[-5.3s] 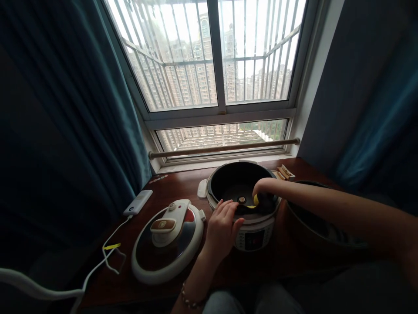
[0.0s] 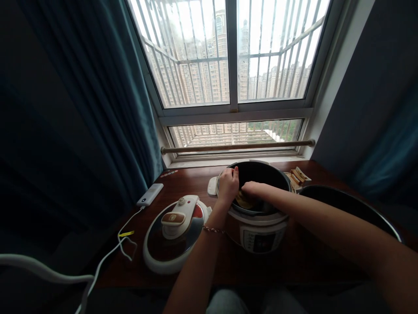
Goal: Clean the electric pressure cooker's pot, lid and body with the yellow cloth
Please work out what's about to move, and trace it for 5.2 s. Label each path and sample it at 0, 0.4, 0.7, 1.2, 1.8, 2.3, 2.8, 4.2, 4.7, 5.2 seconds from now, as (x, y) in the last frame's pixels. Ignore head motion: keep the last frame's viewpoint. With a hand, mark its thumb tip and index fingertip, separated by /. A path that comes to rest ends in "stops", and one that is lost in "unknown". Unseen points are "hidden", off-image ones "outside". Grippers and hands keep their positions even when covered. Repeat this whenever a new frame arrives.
yellow and dark gray cloth: (246, 201) (261, 193) (262, 181) (262, 194) (242, 215) (245, 222) (215, 179) (275, 211) (278, 164) (238, 162)
left hand: (236, 167)/(238, 175) (227, 168)/(232, 170) (227, 169)/(232, 171) (228, 169)/(233, 171) (247, 185)/(252, 182) (249, 208)/(249, 209) (211, 171)/(212, 170) (251, 217)/(255, 206) (258, 224)/(262, 210) (255, 224)/(260, 212)
right hand: (240, 195)/(243, 193) (259, 184)/(260, 183) (271, 175)/(268, 178) (273, 198)/(272, 198) (249, 205)/(240, 192) (269, 211)/(267, 216) (267, 208)/(269, 219) (285, 213)/(283, 204) (286, 164)/(286, 163) (237, 162)/(239, 160)

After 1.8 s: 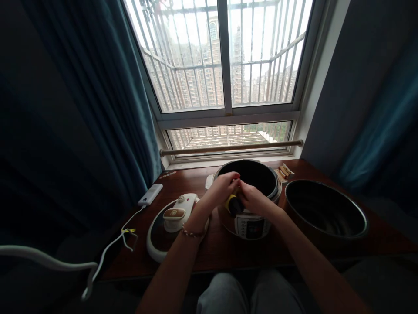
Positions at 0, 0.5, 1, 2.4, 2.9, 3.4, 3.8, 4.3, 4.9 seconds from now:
yellow and dark gray cloth: (234, 203) (237, 209) (211, 176) (261, 199) (266, 161) (232, 161) (232, 161) (262, 166) (274, 184)
left hand: (238, 178)/(242, 176) (240, 197)/(240, 199) (208, 169)/(209, 168) (240, 203)/(244, 195) (248, 210)/(250, 199) stops
right hand: (240, 195)/(233, 185) (256, 199)/(255, 204) (255, 197)/(257, 206) (269, 200)/(268, 193) (272, 161)/(273, 160) (231, 162)/(233, 159) (233, 162)/(235, 160) (262, 169)/(265, 167) (279, 186)/(277, 188)

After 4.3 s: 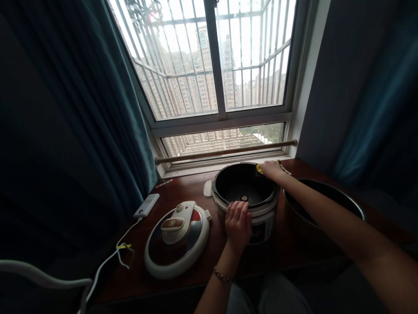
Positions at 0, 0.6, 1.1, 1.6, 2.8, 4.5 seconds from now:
yellow and dark gray cloth: (260, 168) (272, 186) (266, 210) (240, 208) (212, 186) hidden
left hand: (247, 215)/(250, 204) (247, 214)/(250, 203) (244, 219)/(246, 203) (262, 223)/(255, 203) (207, 188)/(210, 182) unknown
right hand: (259, 171)/(262, 169) (278, 187)/(276, 189) (258, 213)/(251, 198) (252, 201)/(246, 192) (268, 196)/(264, 199) (271, 197)/(264, 198)

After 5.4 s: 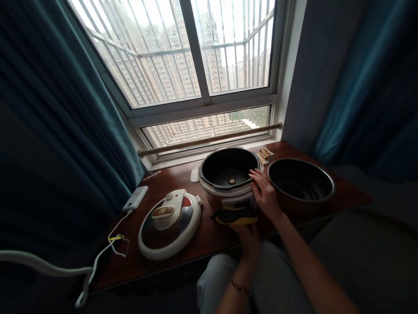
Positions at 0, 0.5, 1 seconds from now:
yellow and dark gray cloth: (236, 216) (243, 201) (256, 198)
left hand: (248, 219)/(234, 209) (248, 229)/(250, 217) (222, 257)/(228, 246)
right hand: (256, 186)/(250, 180) (235, 216)/(249, 197) (247, 203)/(262, 193)

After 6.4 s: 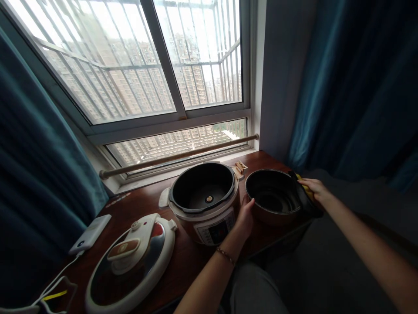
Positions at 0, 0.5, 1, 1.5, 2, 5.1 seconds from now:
yellow and dark gray cloth: (306, 194) (344, 178) (276, 140) (232, 159) (235, 166) outside
copper-colored inner pot with black lining: (274, 195) (294, 191) (218, 156) (186, 173) (194, 179) (202, 187)
white-rimmed pressure cooker lid: (131, 262) (131, 262) (131, 262) (131, 262) (131, 262) (122, 279)
left hand: (256, 198)/(255, 188) (259, 195)/(253, 177) (107, 160)/(161, 145) (97, 175)/(140, 163) (125, 183)/(155, 173) (130, 252)/(117, 251)
right hand: (297, 183)/(298, 180) (330, 164)/(332, 161) (262, 117)/(268, 116) (224, 143)/(229, 138) (227, 153)/(231, 149) (175, 313)/(170, 296)

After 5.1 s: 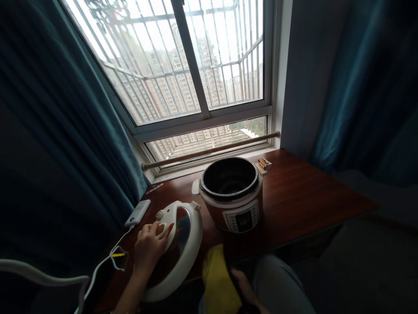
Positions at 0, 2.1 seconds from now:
yellow and dark gray cloth: (219, 279) (236, 194)
white-rimmed pressure cooker lid: (167, 247) (236, 171)
left hand: (172, 226)/(162, 225) (233, 158)/(227, 153)
right hand: (214, 274)/(207, 262) (242, 186)/(240, 183)

